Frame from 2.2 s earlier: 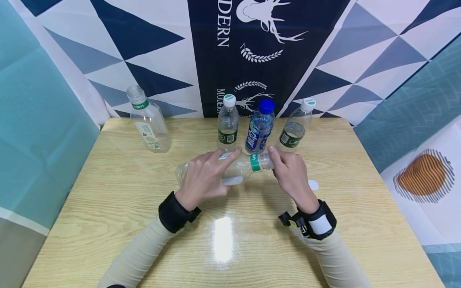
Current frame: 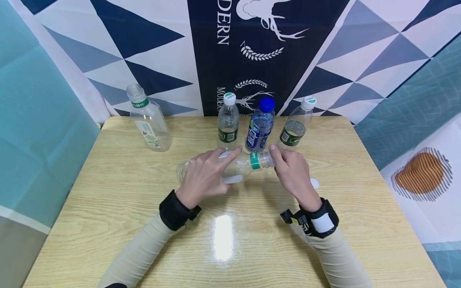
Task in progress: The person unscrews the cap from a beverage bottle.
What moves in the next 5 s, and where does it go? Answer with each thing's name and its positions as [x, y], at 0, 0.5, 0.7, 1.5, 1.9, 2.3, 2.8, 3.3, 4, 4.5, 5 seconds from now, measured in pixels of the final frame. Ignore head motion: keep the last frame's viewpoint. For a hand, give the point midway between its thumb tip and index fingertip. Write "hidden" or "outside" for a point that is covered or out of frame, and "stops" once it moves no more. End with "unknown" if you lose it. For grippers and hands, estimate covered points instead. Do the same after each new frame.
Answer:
clear square bottle with green neck band: [223, 166] [223, 167] [223, 166] [221, 165] [221, 165] [220, 164] [220, 163] [223, 162] [222, 162] [221, 160] [219, 156]
plain white bottle cap: hidden hidden hidden [272, 154] [271, 154] [268, 152] [305, 145] [326, 173] [323, 177] hidden hidden
left hand: [242, 164] [241, 164] [241, 163] [239, 162] [240, 162] [239, 161] [238, 160] [239, 161] [239, 160] [238, 159] [234, 154]
right hand: [282, 158] [279, 157] [279, 156] [277, 156] [276, 151] [273, 150] [312, 143] [333, 174] [331, 176] [304, 161] [281, 165]

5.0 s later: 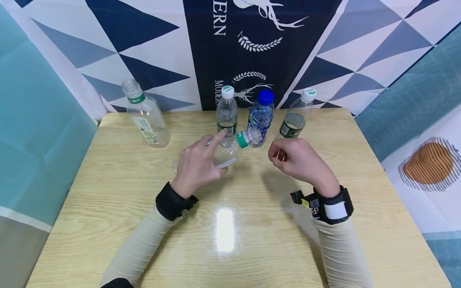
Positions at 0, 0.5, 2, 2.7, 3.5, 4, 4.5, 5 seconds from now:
clear square bottle with green neck band: [218, 151] [214, 143] [190, 112] stops
left hand: [234, 149] [226, 141] [196, 106] [197, 111] [221, 142] [225, 117] [240, 108] [240, 108]
right hand: [281, 159] [279, 161] [274, 165] [274, 165] [273, 165] [274, 163] stops

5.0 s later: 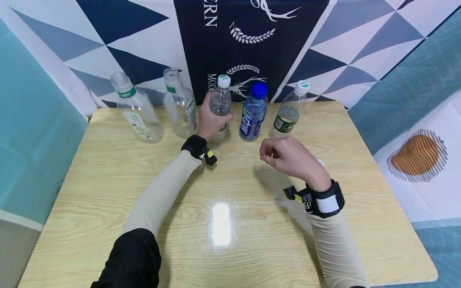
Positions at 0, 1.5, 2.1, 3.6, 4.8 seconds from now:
clear water bottle with dark green label: [220, 110] [223, 155] [216, 159] [220, 162] [215, 157]
white bottle cap with green logo: [224, 81] [254, 139] [254, 142] [260, 146] [255, 147]
left hand: [233, 103] [236, 154] [230, 152] [240, 160] [234, 152]
right hand: [270, 158] [260, 144] [259, 145] [269, 151] [270, 146]

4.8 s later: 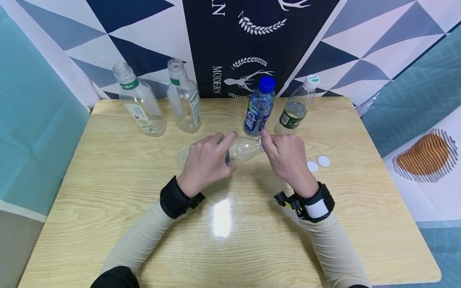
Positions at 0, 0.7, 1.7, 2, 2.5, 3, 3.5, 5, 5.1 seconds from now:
right hand: [278, 144] [280, 144] [281, 144] [280, 144] [279, 147] [279, 144] [281, 147] [270, 135] [270, 135]

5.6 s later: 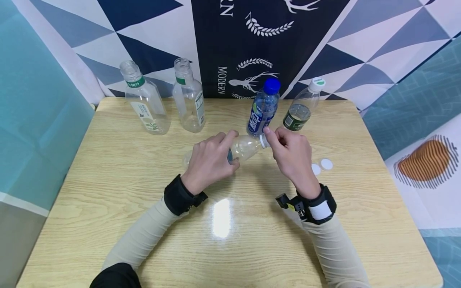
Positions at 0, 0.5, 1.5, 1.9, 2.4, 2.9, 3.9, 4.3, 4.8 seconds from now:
clear water bottle with dark green label: [224, 154] [224, 154] [222, 154] [221, 153] [222, 153] [223, 151] [222, 150] [220, 144] [219, 138]
white bottle cap with green logo: [266, 140] [268, 138] [266, 139] [265, 139] [265, 139] [304, 135] [307, 149] hidden hidden
left hand: [242, 149] [242, 149] [241, 149] [240, 148] [241, 148] [241, 146] [240, 145] [237, 140] [236, 134]
right hand: [278, 139] [276, 137] [271, 137] [272, 134] [272, 138] [310, 135] [312, 148] [292, 148] [284, 152]

